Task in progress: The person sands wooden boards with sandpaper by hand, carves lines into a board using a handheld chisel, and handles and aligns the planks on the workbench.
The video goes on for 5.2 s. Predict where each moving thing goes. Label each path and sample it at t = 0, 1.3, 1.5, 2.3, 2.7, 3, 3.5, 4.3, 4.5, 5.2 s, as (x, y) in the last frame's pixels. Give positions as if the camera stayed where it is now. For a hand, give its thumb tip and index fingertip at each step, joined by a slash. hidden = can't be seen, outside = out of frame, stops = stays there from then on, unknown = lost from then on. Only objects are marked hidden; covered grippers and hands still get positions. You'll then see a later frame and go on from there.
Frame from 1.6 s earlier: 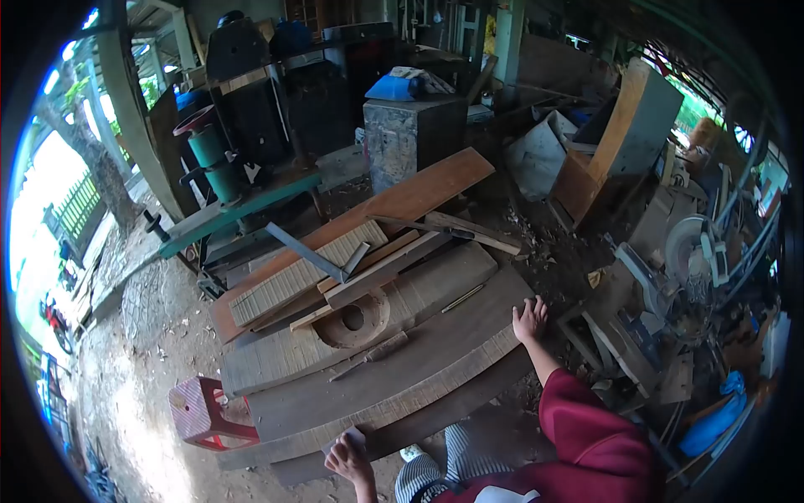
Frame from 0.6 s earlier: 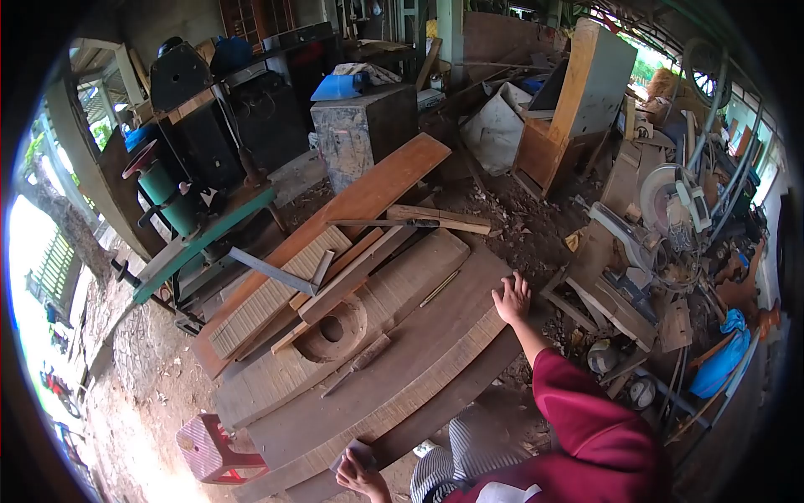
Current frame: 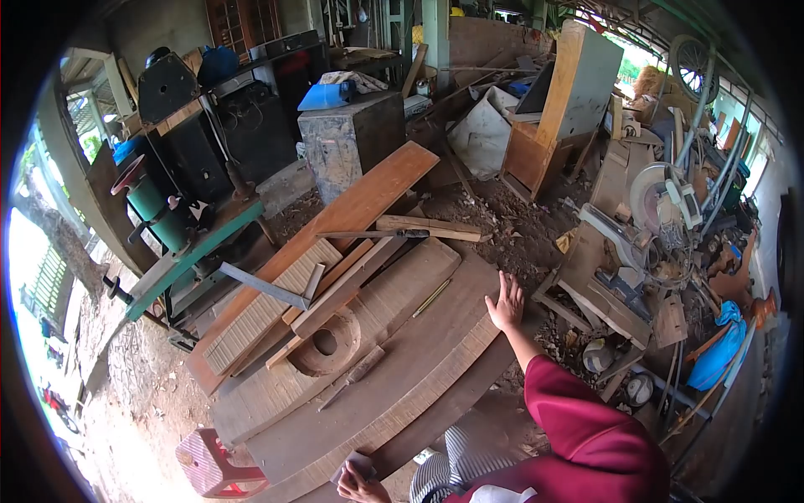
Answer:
gray sandpaper sheet: (356, 465) (357, 465) (357, 465) (306, 480) (307, 480) (308, 479) (305, 477) (293, 468) (341, 453) (342, 458)
long narrow wooden plank: (401, 414) (402, 413) (402, 413) (402, 413) (403, 412) (403, 411) (404, 412) (403, 418) (373, 438) (360, 445)
left hand: (360, 468)/(348, 462) (356, 463)/(352, 466) (355, 464)/(347, 464) (306, 483)/(298, 479) (308, 482)/(300, 478) (311, 480)/(302, 478) (307, 481)/(299, 476) (301, 470)/(294, 468) (343, 462)/(332, 449) (339, 463)/(332, 451)

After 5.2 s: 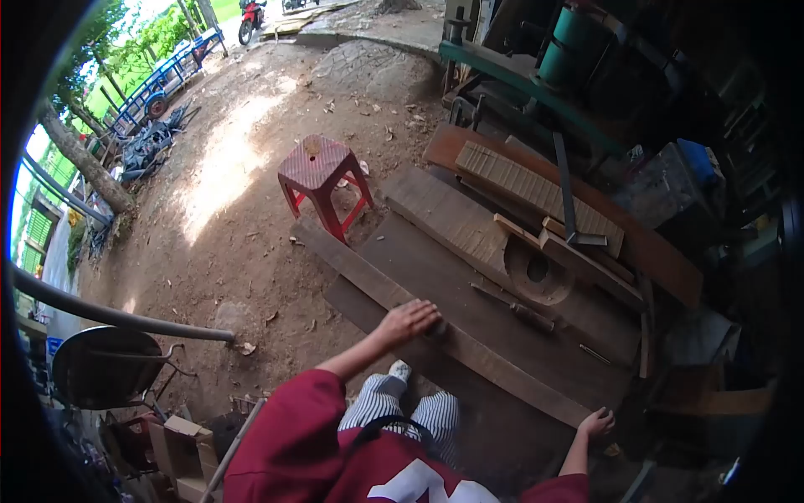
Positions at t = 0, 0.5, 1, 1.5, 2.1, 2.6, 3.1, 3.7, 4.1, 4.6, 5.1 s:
gray sandpaper sheet: (432, 326) (451, 342) (402, 305) (374, 282) (305, 241) (326, 255) (292, 240) (428, 332) (365, 262) (492, 360) (508, 365)
long narrow wooden plank: (437, 332) (445, 339) (426, 323) (422, 316) (419, 314) (420, 318) (480, 366) (500, 376) (505, 377) (513, 381) (532, 388)
left hand: (423, 323)/(437, 314) (448, 351)/(462, 340) (394, 299)/(403, 293) (367, 278)/(372, 269) (307, 245)/(314, 234) (316, 250)/(327, 236) (274, 253)/(276, 243) (415, 329)/(427, 318) (366, 270)/(364, 250) (480, 364)/(489, 348) (509, 377)/(508, 364)
right hand: (605, 408)/(612, 412) (606, 408)/(612, 411) (608, 407)/(615, 410) (608, 406)/(616, 410) (609, 406)/(616, 411) (611, 409)/(615, 411) (606, 408)/(621, 413) (604, 407)/(619, 413) (604, 406)/(618, 413) (608, 405)/(620, 413) (616, 395)/(630, 393)

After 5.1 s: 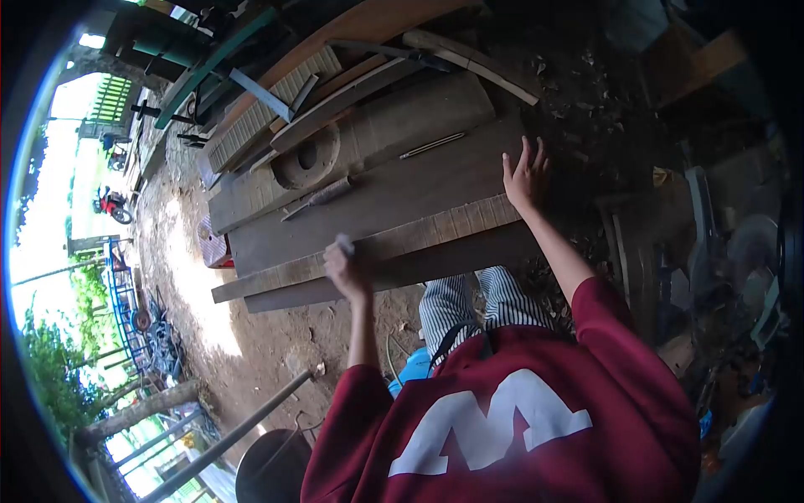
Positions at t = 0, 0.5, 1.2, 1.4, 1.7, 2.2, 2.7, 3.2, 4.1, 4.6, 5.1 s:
gray sandpaper sheet: (344, 245) (358, 247) (482, 223) (410, 235) (447, 230) (436, 234) (385, 239) (465, 225) (495, 213) (483, 216) (505, 216)
long narrow wooden plank: (367, 248) (380, 246) (371, 251) (367, 252) (374, 251) (369, 253) (374, 252) (372, 256) (370, 257) (357, 260) (357, 282)
left hand: (358, 251)/(345, 244) (376, 248)/(356, 240) (475, 233)/(467, 207) (407, 245)/(400, 224) (449, 241)/(439, 219) (437, 248)/(429, 224) (397, 249)/(389, 225) (473, 240)/(475, 216) (487, 227)/(485, 205) (467, 237)/(457, 215) (509, 237)/(502, 224)
right hand: (506, 155)/(525, 136) (511, 154)/(524, 137) (511, 154)/(522, 136) (518, 155)/(529, 138) (532, 215)/(528, 181) (526, 220)/(524, 187) (524, 220)/(522, 188) (505, 231)/(501, 197) (503, 228)/(509, 201) (540, 274)/(542, 270) (545, 267)/(546, 260)

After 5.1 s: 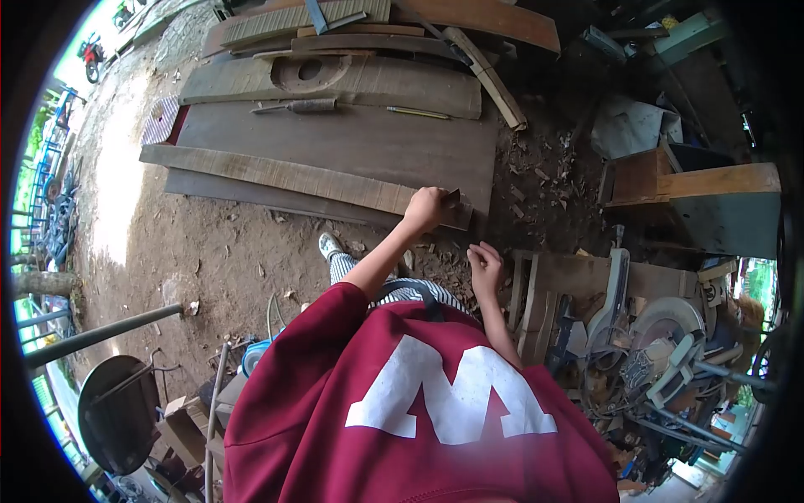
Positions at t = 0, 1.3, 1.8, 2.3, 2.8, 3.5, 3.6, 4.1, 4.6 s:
gray sandpaper sheet: (448, 199) (364, 153) (304, 105) (366, 120) (366, 133) (378, 119) (383, 98) (401, 129) (401, 129)
wooden-handled chisel: (298, 106) (298, 106) (298, 106) (298, 106) (304, 125) (287, 118) (287, 119) (281, 126) (377, 181)
long narrow wooden plank: (301, 179) (299, 180) (296, 152) (298, 148) (298, 148) (298, 148) (298, 148) (298, 148) (309, 149)
left hand: (451, 208)/(447, 197) (359, 150)/(366, 154) (303, 109)/(306, 103) (343, 104)/(337, 98) (316, 103)/(302, 111) (303, 116)/(283, 127) (307, 119)/(284, 129) (287, 121)/(289, 128) (362, 197)/(361, 177)
right hand: (470, 252)/(472, 247) (438, 223)/(452, 196) (446, 174)/(462, 142) (424, 258)/(454, 254) (419, 258)/(448, 260) (398, 117)/(406, 107) (407, 101)/(415, 94) (458, 146)/(465, 137) (443, 174)/(456, 148)

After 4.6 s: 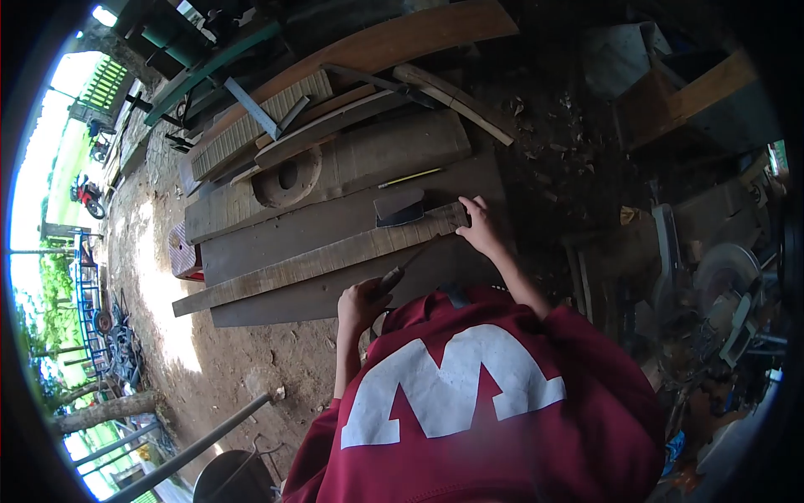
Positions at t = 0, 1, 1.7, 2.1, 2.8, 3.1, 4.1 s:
wooden-handled chisel: (397, 273) (394, 228) (390, 230) (391, 227) (397, 231) (399, 232) (395, 225)
long narrow wooden plank: (323, 260) (341, 254) stops
left hand: (389, 296)/(380, 275) (379, 251)/(382, 226) (371, 253)/(373, 229) (373, 245)/(375, 222) (382, 250)/(382, 229) (380, 249)/(386, 230) (375, 242)/(381, 220)

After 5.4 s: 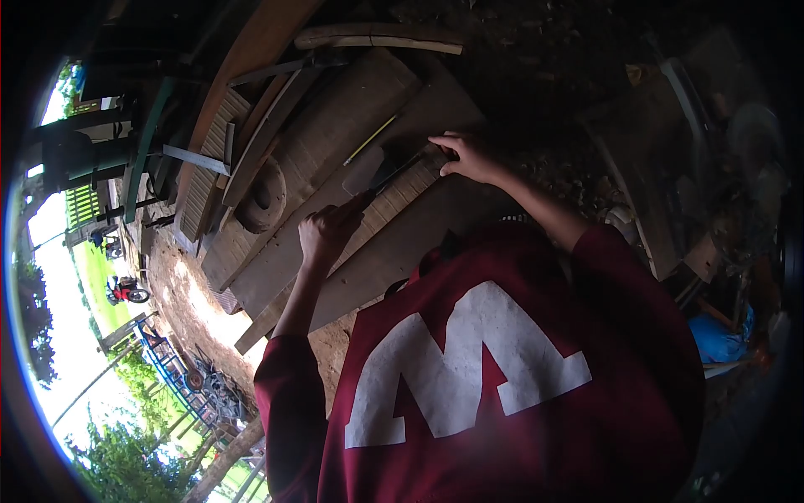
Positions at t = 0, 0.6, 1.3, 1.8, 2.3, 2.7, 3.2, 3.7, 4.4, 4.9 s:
wooden-handled chisel: (374, 191) (385, 201) (388, 176) (372, 189) (379, 194) (382, 195) (383, 192) (392, 165) (377, 195) (350, 186)
left hand: (358, 217)/(359, 196) (378, 227)/(371, 213) (365, 192)/(373, 179) (359, 211)/(357, 190) (367, 219)/(360, 199) (369, 223)/(363, 204) (372, 219)/(367, 196) (381, 174)/(383, 163) (368, 221)/(359, 205) (350, 184)/(332, 177)
right hand: (444, 173)/(431, 139) (444, 172)/(430, 139) (444, 172)/(430, 139) (444, 172)/(432, 139) (445, 173)/(431, 141) (445, 173)/(430, 140) (445, 173)/(429, 139) (445, 172)/(429, 138) (452, 120)/(453, 104) (375, 198)/(351, 170)

